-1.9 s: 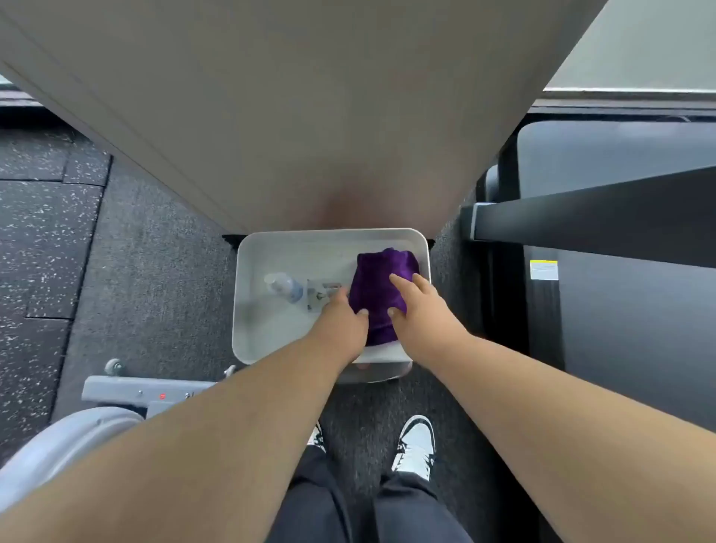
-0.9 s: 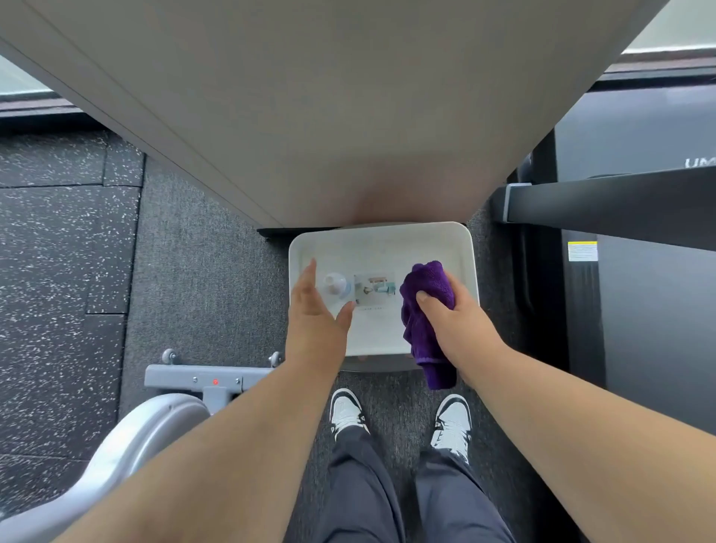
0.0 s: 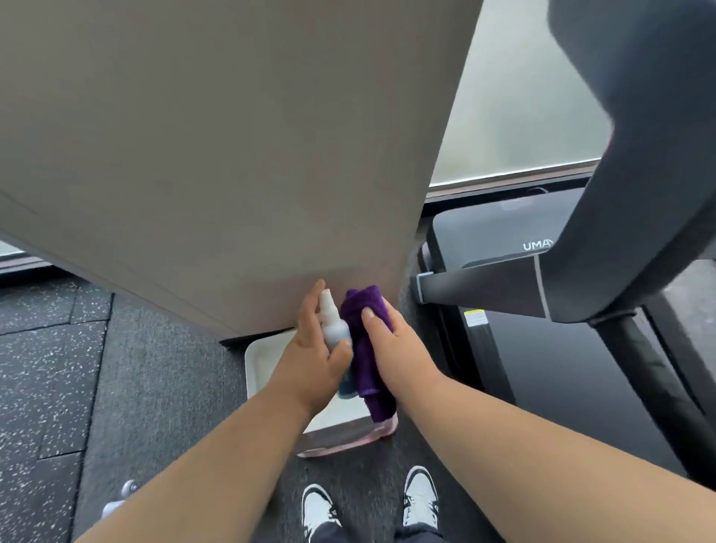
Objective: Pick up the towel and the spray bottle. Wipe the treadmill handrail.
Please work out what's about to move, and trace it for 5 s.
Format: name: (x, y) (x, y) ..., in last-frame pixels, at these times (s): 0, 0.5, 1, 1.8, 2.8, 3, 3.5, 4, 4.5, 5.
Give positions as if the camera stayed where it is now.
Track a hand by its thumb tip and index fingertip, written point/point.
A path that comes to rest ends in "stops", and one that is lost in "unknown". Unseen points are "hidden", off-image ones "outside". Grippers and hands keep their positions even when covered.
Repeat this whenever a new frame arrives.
purple towel: (366, 350) (459, 336) hidden outside outside outside outside outside outside outside
small white spray bottle: (338, 341) (426, 319) outside hidden outside outside outside outside outside outside
left hand: (343, 342)/(320, 284) (461, 298)/(439, 195) unknown
right hand: (361, 311)/(354, 292) (474, 275)/(458, 241) unknown

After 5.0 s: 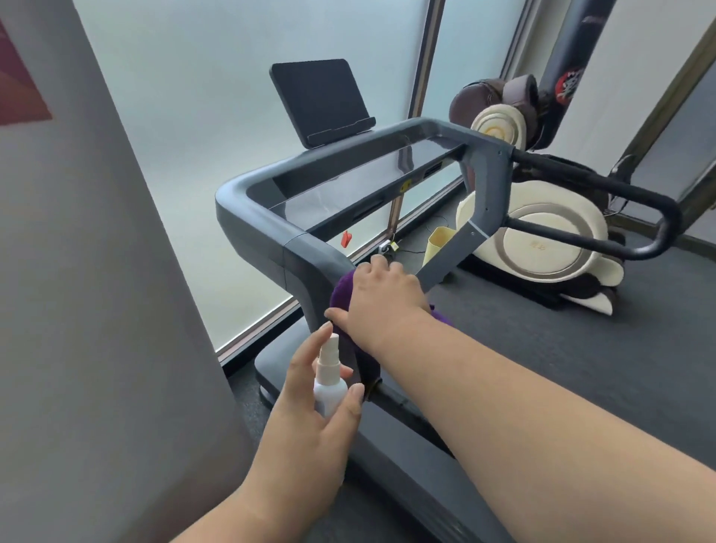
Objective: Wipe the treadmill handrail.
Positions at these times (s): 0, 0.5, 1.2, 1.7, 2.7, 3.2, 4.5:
purple towel: (345, 293) (459, 379) (513, 422) outside outside outside (350, 310)
small white spray bottle: (330, 397) (426, 435) outside outside outside outside (329, 395)
left hand: (359, 391)/(335, 330) (446, 416)/(437, 358) (632, 531)/(612, 461) outside/(698, 509) outside outside/(692, 540) (351, 396)/(336, 336)
right hand: (326, 306)/(367, 267) (444, 382)/(472, 348) (487, 402)/(499, 366) outside/(696, 481) outside/(704, 462) outside (341, 319)/(363, 264)

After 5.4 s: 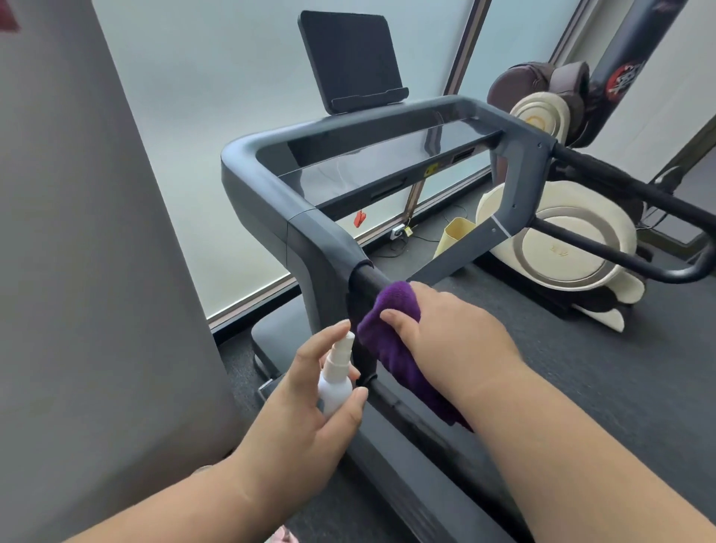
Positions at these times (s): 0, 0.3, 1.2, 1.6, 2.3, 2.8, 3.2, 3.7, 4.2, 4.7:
purple towel: (392, 336) (419, 354) (495, 415) outside outside outside outside outside (415, 340) (376, 316)
small white spray bottle: (335, 392) (318, 401) (474, 494) outside outside outside outside outside (408, 481) (338, 385)
left hand: (360, 401)/(342, 325) (344, 411)/(332, 337) (493, 503)/(496, 419) outside/(609, 500) outside outside outside outside/(602, 505) (433, 475)/(423, 401) (364, 382)/(351, 313)
right hand: (385, 306)/(405, 298) (395, 340)/(433, 318) (478, 417)/(502, 374) outside/(652, 478) outside outside outside outside/(667, 488) (398, 351)/(435, 319) (361, 331)/(405, 289)

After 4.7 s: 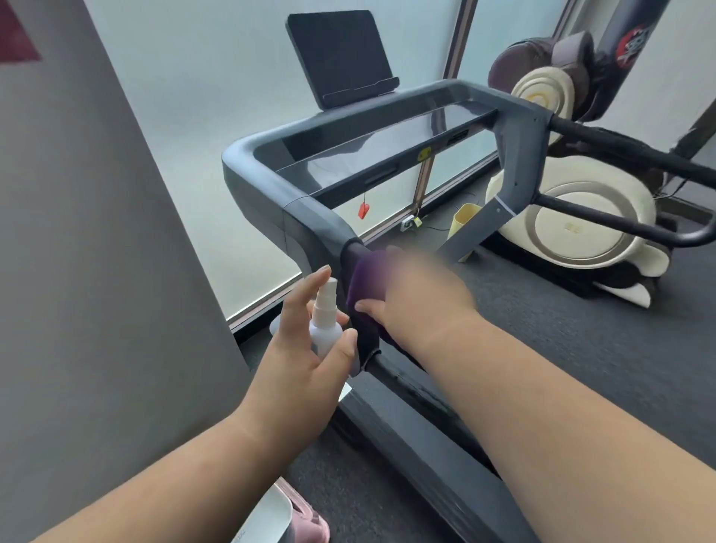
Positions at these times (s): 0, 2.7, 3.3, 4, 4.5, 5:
purple towel: (367, 287) outside (664, 512) (650, 508) (697, 537) outside
small white spray bottle: (324, 338) (622, 528) outside outside outside outside
left hand: (350, 337)/(331, 274) (634, 528)/(641, 464) outside/(631, 502) outside/(605, 514) outside/(637, 527) outside/(655, 525)
right hand: (353, 300)/(393, 261) outside (667, 519)/(646, 420) (638, 501)/(654, 456) (697, 537)/(669, 458) outside

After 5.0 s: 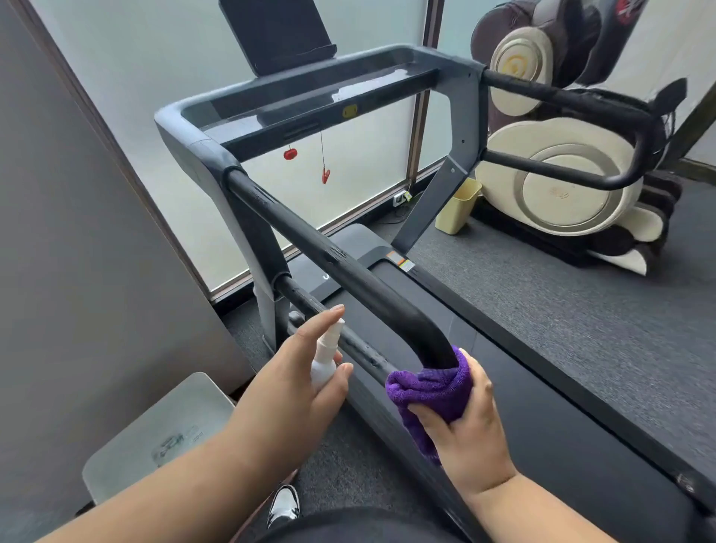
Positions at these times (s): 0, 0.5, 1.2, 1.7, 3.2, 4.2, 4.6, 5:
purple towel: (428, 397) (374, 326) (425, 371) (413, 358) (252, 210) (229, 188) (280, 232) (229, 193)
small white spray bottle: (323, 368) (325, 373) (341, 391) (326, 378) (188, 256) (159, 258) stops
left hand: (351, 376)/(343, 317) (354, 378)/(348, 322) (368, 400)/(358, 335) (354, 384)/(344, 325) (209, 263)/(201, 218) (183, 266)/(173, 219) (183, 269)/(180, 224) (186, 270)/(171, 222)
right hand: (409, 401)/(451, 343) (356, 313)/(382, 281) (407, 387)/(457, 334) (404, 368)/(446, 307) (264, 226)/(246, 177) (244, 209)/(218, 162) (303, 270)/(285, 214) (248, 204)/(224, 158)

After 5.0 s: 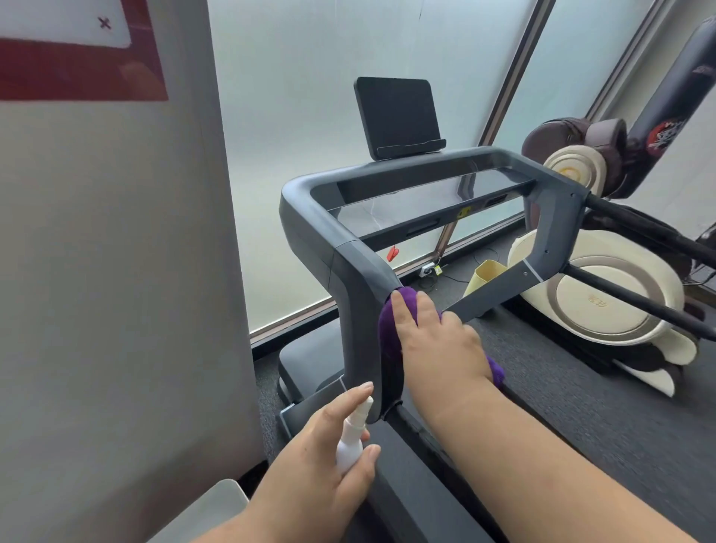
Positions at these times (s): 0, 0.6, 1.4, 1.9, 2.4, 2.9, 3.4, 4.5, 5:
purple towel: (397, 325) (412, 343) (434, 360) (388, 319) (448, 381) (608, 537) outside outside outside
small white spray bottle: (350, 449) (353, 447) (347, 447) (354, 449) outside outside outside outside outside
left hand: (377, 459)/(377, 392) (379, 457)/(383, 393) (371, 452)/(378, 384) (378, 458)/(390, 394) outside/(514, 490) outside outside outside outside
right hand: (418, 342)/(400, 282) (413, 351)/(420, 295) (422, 368)/(451, 308) (374, 319)/(411, 295) (452, 394)/(469, 343) outside/(616, 469) outside outside outside

